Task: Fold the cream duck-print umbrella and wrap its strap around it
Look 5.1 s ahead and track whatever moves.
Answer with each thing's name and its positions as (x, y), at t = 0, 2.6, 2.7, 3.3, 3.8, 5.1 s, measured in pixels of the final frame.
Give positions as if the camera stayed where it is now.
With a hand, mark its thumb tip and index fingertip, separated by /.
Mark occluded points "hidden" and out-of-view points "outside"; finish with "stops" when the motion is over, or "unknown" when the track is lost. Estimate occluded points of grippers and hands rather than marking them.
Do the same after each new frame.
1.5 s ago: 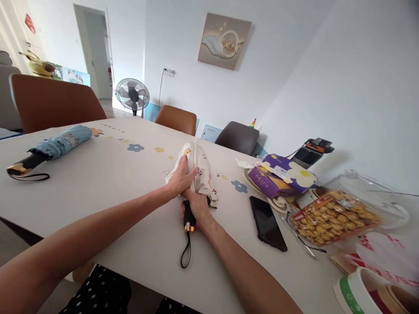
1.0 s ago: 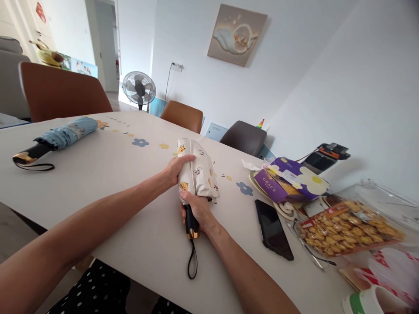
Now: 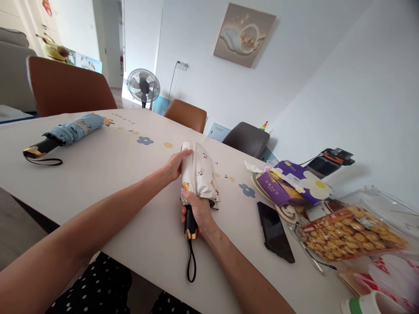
cream duck-print umbrella: (197, 181) (206, 171) (202, 165) (198, 165) (193, 168) (187, 167)
left hand: (193, 151)/(193, 154) (206, 153)/(209, 152) (190, 149)/(189, 151) (173, 144)/(174, 151) (171, 149)/(169, 153) (161, 148)/(163, 143)
right hand: (183, 191)/(183, 198) (191, 174)/(189, 183) (188, 175)/(188, 183) (201, 168)/(193, 181) (188, 174)/(188, 184) (185, 173)/(187, 183)

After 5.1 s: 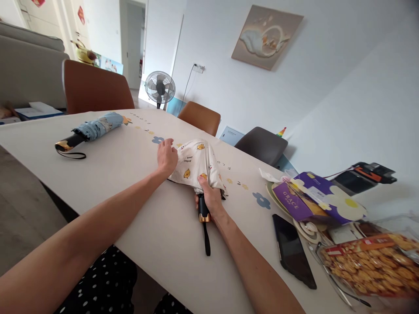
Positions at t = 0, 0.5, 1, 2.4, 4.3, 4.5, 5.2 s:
cream duck-print umbrella: (200, 171) (197, 172) (203, 172) (199, 171) (210, 172) (213, 172) (201, 169)
left hand: (175, 150)/(178, 144) (189, 148)/(190, 141) (204, 165)/(200, 158) (194, 148)/(199, 152) (245, 176)/(238, 175) (215, 155)/(211, 154) (185, 160)/(184, 156)
right hand: (199, 176)/(199, 187) (194, 179)/(196, 178) (202, 176)/(196, 185) (189, 180)/(187, 191) unknown

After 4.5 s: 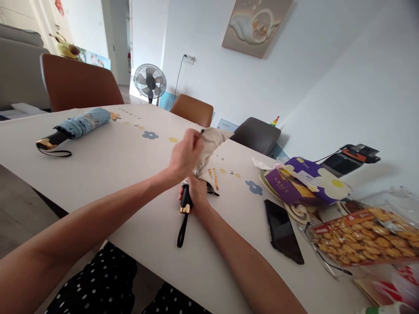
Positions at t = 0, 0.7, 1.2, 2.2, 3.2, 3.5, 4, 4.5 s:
cream duck-print umbrella: (202, 160) (191, 160) (189, 158) (193, 160) (192, 162) (188, 165) (184, 163) (183, 163)
left hand: (203, 143)/(199, 142) (175, 151)/(173, 148) (171, 141)/(166, 149) (168, 150)/(166, 159) (187, 153)/(182, 143) (188, 152)/(183, 145) (184, 148)/(189, 151) (180, 144)/(188, 149)

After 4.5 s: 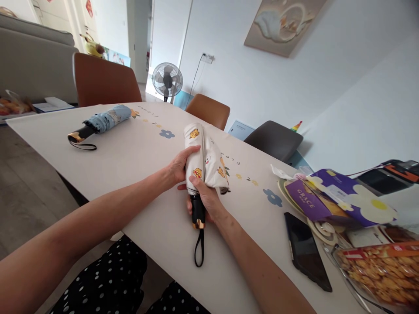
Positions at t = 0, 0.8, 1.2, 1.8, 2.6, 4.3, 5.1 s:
cream duck-print umbrella: (202, 166) (217, 174) (211, 168) (213, 169) (208, 164) (205, 163) (212, 167)
left hand: (201, 146)/(207, 152) (219, 169)/(220, 159) unknown
right hand: (192, 175)/(187, 182) (202, 174)/(200, 183) (199, 175)/(202, 174) unknown

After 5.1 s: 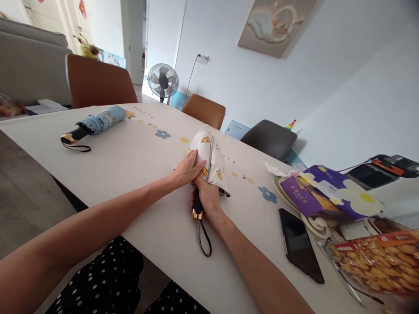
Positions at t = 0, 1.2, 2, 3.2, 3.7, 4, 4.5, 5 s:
cream duck-print umbrella: (206, 165) (193, 163) (200, 167) (207, 167) (208, 169) (207, 169) (218, 169) (214, 167)
left hand: (205, 161)/(201, 152) (192, 142)/(200, 147) (205, 161)/(205, 165) (227, 194)/(234, 185) (234, 201)/(228, 199) (226, 196)/(228, 200) (213, 134)/(218, 130) (183, 150)/(192, 149)
right hand: (194, 175)/(195, 179) (182, 178)/(181, 176) (185, 172)/(187, 176) unknown

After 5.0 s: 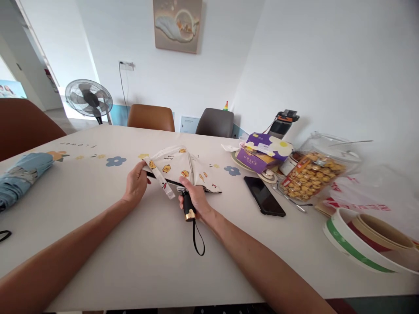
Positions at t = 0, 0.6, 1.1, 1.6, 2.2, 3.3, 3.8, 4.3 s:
cream duck-print umbrella: (181, 174) (193, 170) (190, 170) (187, 169) (182, 164) (197, 180) (195, 176) (194, 175)
left hand: (144, 172)/(153, 165) (148, 176)/(153, 167) (191, 169)/(197, 165) (188, 159)/(185, 154) (183, 148)/(185, 149) (208, 189)/(210, 186) unknown
right hand: (180, 178)/(182, 191) (188, 179)/(190, 185) (183, 179)/(186, 186) (176, 186)/(179, 187) (173, 184)/(173, 179) (179, 182)/(177, 186) (177, 187)/(191, 178) unknown

